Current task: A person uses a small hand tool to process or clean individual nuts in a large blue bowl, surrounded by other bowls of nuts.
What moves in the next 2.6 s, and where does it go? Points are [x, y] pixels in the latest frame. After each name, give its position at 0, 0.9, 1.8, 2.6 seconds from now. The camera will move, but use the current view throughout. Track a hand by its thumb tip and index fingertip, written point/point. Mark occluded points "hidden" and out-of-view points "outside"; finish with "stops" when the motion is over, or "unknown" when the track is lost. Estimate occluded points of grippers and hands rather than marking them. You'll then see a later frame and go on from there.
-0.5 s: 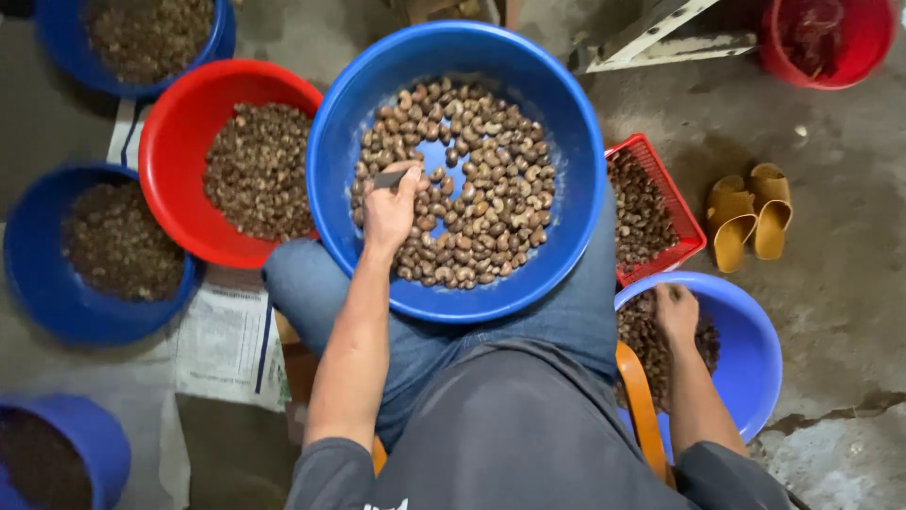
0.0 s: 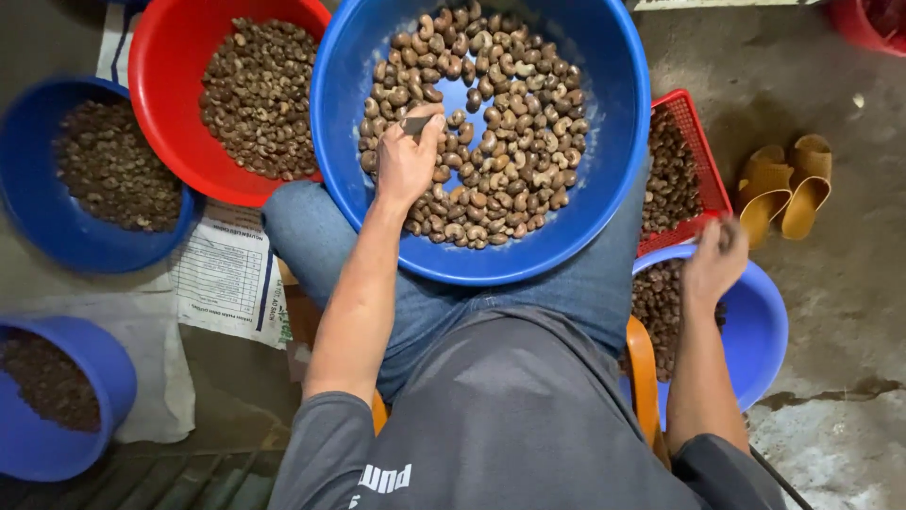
small dark knife: [418, 125] [418, 125] [393, 122] [406, 121]
right hand: [713, 228]/[721, 218] [484, 146]/[481, 145] [451, 120]/[450, 95] [444, 118]/[450, 89]

